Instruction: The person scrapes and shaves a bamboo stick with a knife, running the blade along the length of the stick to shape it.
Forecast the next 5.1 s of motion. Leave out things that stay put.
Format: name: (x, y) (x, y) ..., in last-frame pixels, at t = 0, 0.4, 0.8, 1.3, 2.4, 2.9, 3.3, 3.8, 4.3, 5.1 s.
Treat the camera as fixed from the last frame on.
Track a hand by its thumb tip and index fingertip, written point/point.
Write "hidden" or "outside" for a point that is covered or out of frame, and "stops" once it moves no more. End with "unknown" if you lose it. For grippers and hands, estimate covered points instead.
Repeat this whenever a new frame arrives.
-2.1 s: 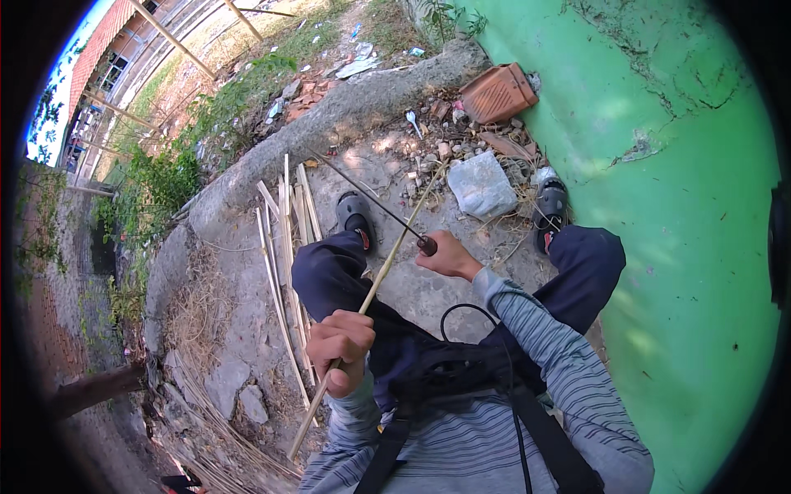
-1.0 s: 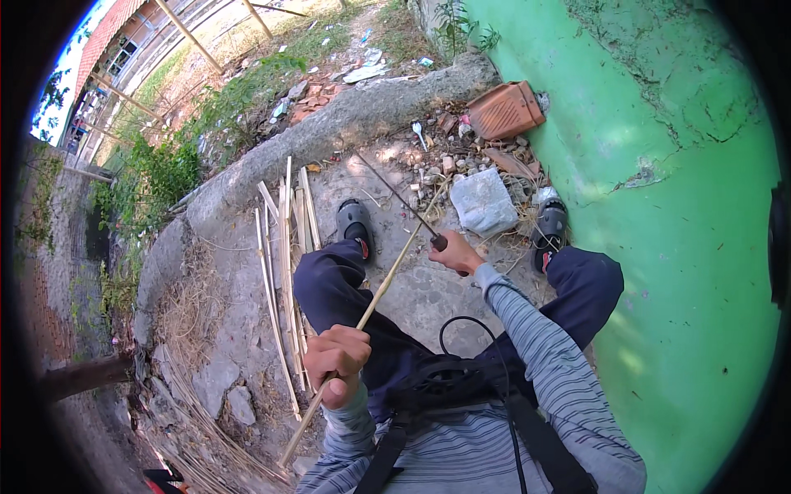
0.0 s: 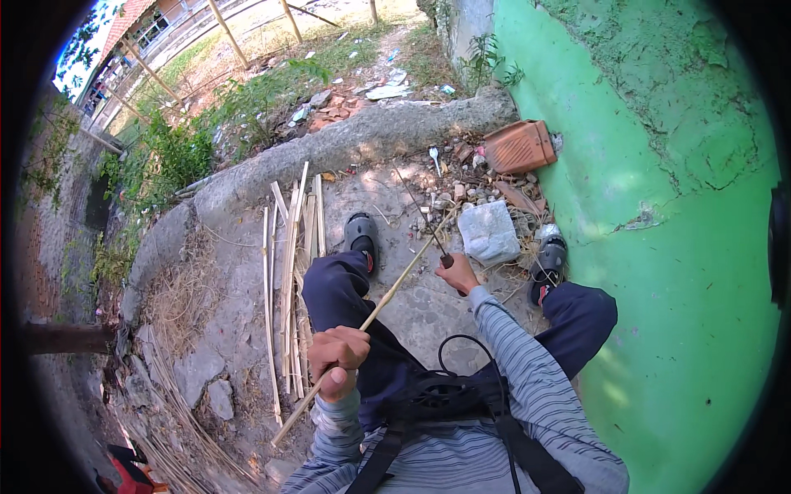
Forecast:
long flat bamboo stick: (367, 314) (360, 313) (368, 312) (360, 319) (418, 283) (467, 211) (481, 207) (483, 189) (479, 195) (426, 280)
long knife with brown handle: (426, 222) (423, 226) (438, 232) (456, 241) (497, 191) (534, 165) (567, 167) (389, 268) (400, 265) (382, 298)
right hand: (436, 271)/(444, 271) (439, 273)/(447, 275) (449, 273)/(458, 274) (464, 279)/(471, 280) (450, 222)/(468, 225) (475, 193)/(499, 198) (509, 183)/(527, 194) (448, 304)/(454, 294) (454, 302)/(460, 296) (431, 324)/(435, 320)

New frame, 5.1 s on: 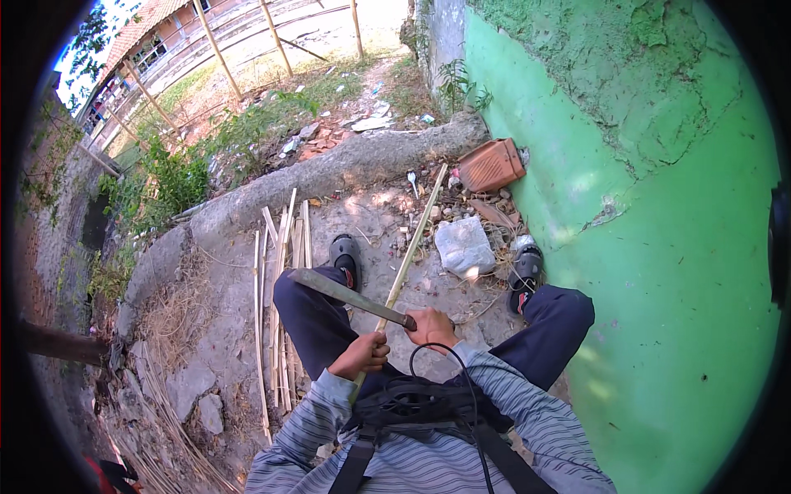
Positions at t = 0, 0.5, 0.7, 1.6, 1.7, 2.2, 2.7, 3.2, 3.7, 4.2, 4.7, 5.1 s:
long flat bamboo stick: (399, 280) (402, 283) (400, 288) (395, 293) (397, 293) (397, 287) (398, 287) (396, 286) (399, 293) (405, 290) (401, 291) (400, 297)
long knife with brown handle: (361, 301) (371, 295) (372, 295) (369, 299) (381, 284) (369, 297) (377, 286) (372, 290) (367, 294) (365, 296) (373, 287) (379, 287)
left hand: (384, 336)/(378, 345) (389, 328)/(384, 334) (386, 337)/(381, 343) (385, 338)/(381, 350) (386, 338)/(383, 350) (380, 345)/(380, 360) (376, 350)/(374, 363) (370, 358)/(367, 367) (362, 374)/(359, 388) (360, 370)/(358, 384) (366, 361)/(364, 375) (360, 373)/(356, 387)

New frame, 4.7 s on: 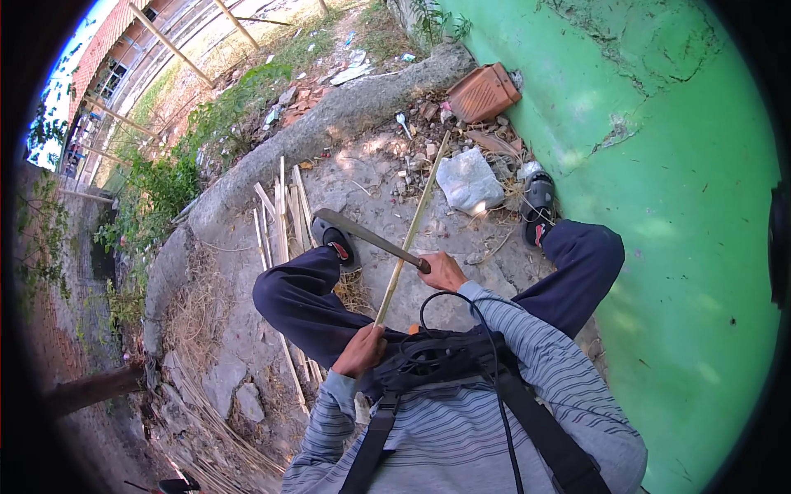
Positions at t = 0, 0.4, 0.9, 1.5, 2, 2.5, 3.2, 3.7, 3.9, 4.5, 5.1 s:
long flat bamboo stick: (407, 243) (407, 249) (405, 253) (401, 261) (393, 279) (399, 278) (397, 275) (391, 275) (393, 275) (390, 280) (386, 284)
long knife with brown handle: (378, 242) (385, 241) (376, 257) (413, 221) (416, 209) (368, 276) (380, 250) (372, 253) (384, 237) (390, 238) (423, 208)
left hand: (383, 325)/(384, 340) (378, 339)/(377, 354) (375, 342)/(375, 357) (369, 351)/(368, 364) (373, 331)/(369, 348) (385, 315)/(381, 338) (382, 310)/(381, 331) (374, 309)/(373, 330) (378, 307)/(377, 328) (374, 314)/(373, 336) (368, 322)/(368, 344)
right hand: (422, 271)/(424, 269) (427, 270)/(430, 267) (423, 273)/(427, 270) (442, 255)/(446, 253) (435, 253)/(444, 253) (418, 295)/(422, 291) (418, 284)/(422, 281) (415, 282)/(418, 278) (422, 271)/(426, 268) (427, 269)/(431, 265) (447, 243)/(453, 244)

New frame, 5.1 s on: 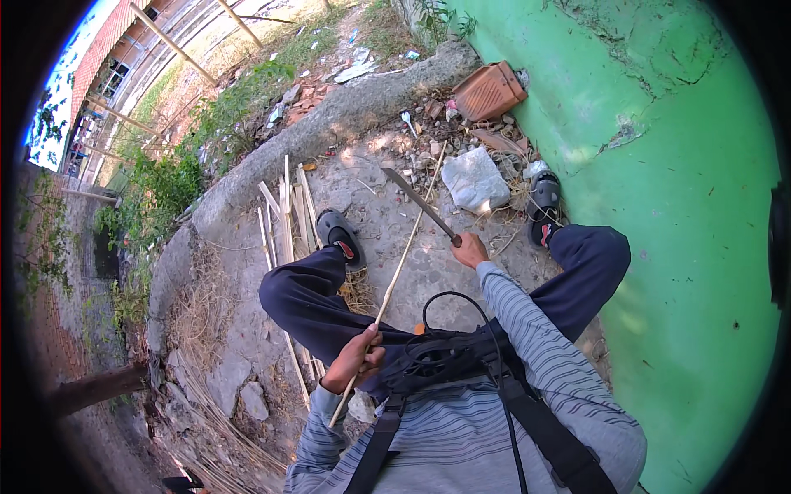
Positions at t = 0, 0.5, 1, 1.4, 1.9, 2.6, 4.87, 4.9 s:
long flat bamboo stick: (391, 287) (388, 272) (375, 258) (359, 291) (352, 276) (353, 283) stops
long knife with brown handle: (426, 209) (428, 203) (427, 188) (397, 210) (404, 211) (401, 214) (385, 218) (393, 214)
left hand: (373, 324)/(372, 346) (349, 322)/(368, 316) (358, 318)/(356, 302) (328, 354)/(329, 328) (269, 352)/(309, 335) (286, 342)/(314, 351) (283, 329)/(311, 350) (279, 325)/(310, 347)
right hand: (451, 244)/(456, 244) (439, 242)/(448, 242) (433, 234)/(443, 237) (420, 264)/(432, 265) (422, 259)/(432, 262) (420, 261)/(430, 261) stops

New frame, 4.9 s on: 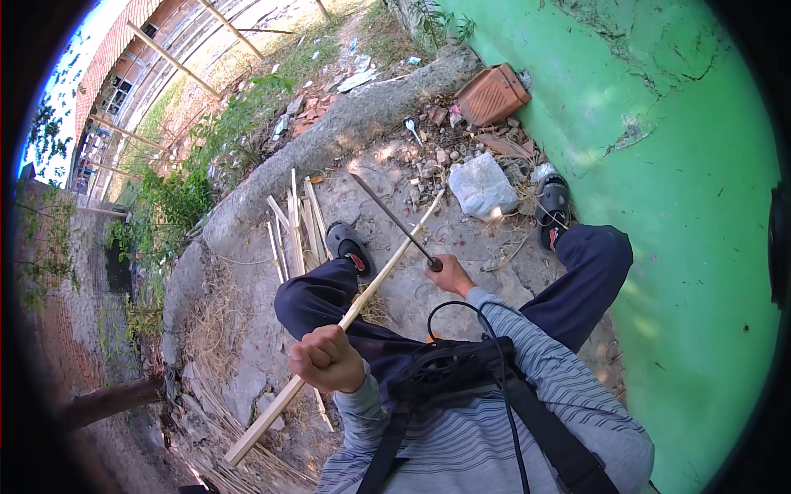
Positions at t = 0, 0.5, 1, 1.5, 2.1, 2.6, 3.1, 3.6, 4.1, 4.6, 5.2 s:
long flat bamboo stick: (356, 308) (331, 330) (324, 298) (318, 300) (312, 310) (311, 310) (309, 310) (313, 322) (317, 331) (322, 332) (325, 335)
long knife with brown handle: (400, 227) (386, 250) (400, 245) (410, 246) (406, 250) (429, 250) (445, 259) (411, 246) (361, 275) (365, 276) (380, 269)
left hand: (288, 350)/(320, 369) (205, 398)/(252, 414) (184, 325)/(234, 352) (184, 327)/(229, 353) (183, 340)/(227, 365) unknown
right hand: (426, 271)/(434, 270) (415, 299)/(427, 300) (421, 291)/(431, 291) (429, 288)/(437, 288) (430, 292)/(438, 296) (444, 288)/(450, 292) (458, 291)/(464, 290) (431, 290)/(439, 294) (416, 317)/(425, 311) (418, 320)/(426, 315) (422, 309)/(430, 306)

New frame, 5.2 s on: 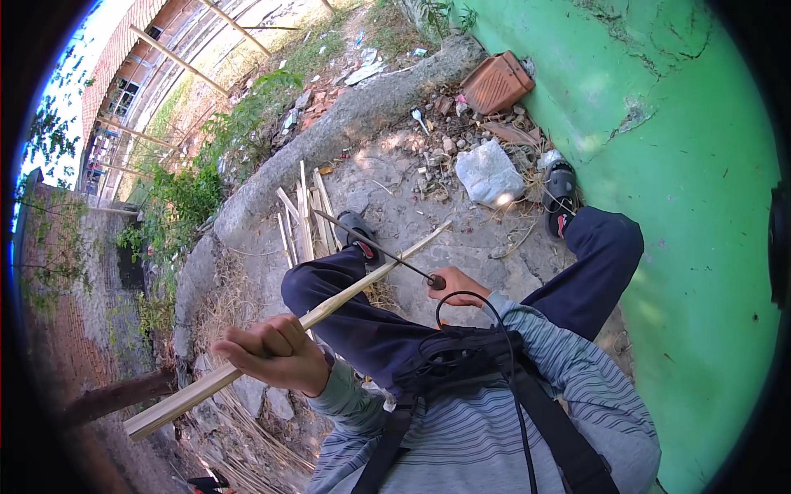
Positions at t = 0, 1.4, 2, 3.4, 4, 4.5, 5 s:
long flat bamboo stick: (324, 310) (316, 306) (318, 300) (307, 302) (295, 309) (299, 310) (307, 313)
long knife with brown handle: (387, 253) (404, 242) (424, 226) (454, 237) (435, 227) (396, 189) (335, 282)
left hand: (216, 349)/(258, 354) (206, 339)/(243, 346) (209, 331)/(249, 342) (208, 338)/(244, 345) (216, 335)/(246, 336) (227, 328)/(257, 333) (232, 340)/(265, 345)
right hand: (429, 293)/(436, 290) (435, 279)/(443, 279) (448, 266)/(456, 264) (464, 271)/(473, 271) (442, 253)/(452, 261) (432, 217)/(441, 255) (378, 306)/(413, 329)

